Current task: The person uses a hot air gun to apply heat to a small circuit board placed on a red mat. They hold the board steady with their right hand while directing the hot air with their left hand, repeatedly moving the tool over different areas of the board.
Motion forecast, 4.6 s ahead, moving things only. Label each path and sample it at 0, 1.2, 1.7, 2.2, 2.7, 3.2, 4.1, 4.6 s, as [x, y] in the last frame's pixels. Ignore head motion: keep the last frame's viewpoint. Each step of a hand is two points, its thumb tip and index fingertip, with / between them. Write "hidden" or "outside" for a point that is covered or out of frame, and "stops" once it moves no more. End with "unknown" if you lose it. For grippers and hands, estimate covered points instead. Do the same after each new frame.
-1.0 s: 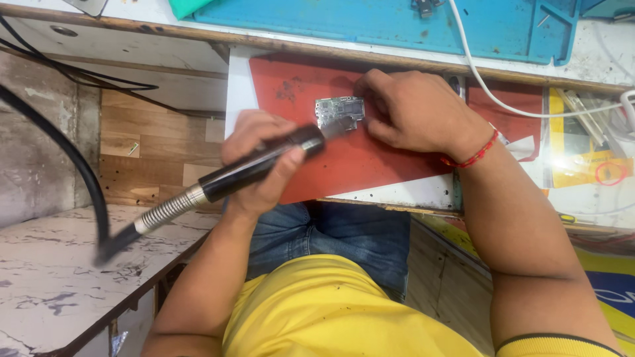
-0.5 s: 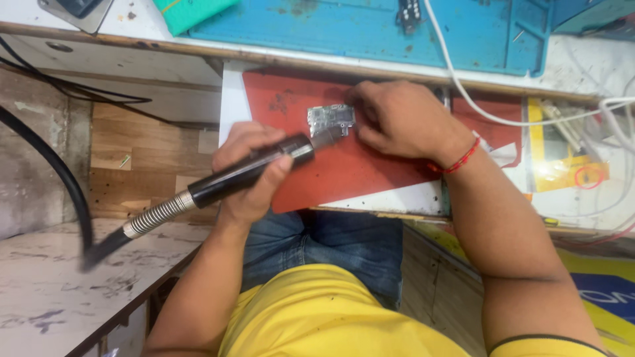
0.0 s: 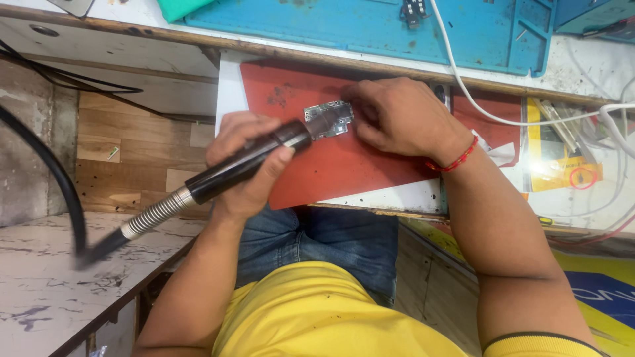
black hot air gun with hose: [250, 162] [241, 155] [236, 157] [246, 163] [246, 169] [254, 167] [244, 164] [248, 163]
right hand: [363, 121]/[344, 91] [360, 117]/[348, 91] [354, 116]/[345, 92] [353, 125]/[341, 99] [358, 125]/[353, 101] [359, 124]/[350, 103] [360, 119]/[343, 90] [361, 120]/[345, 98]

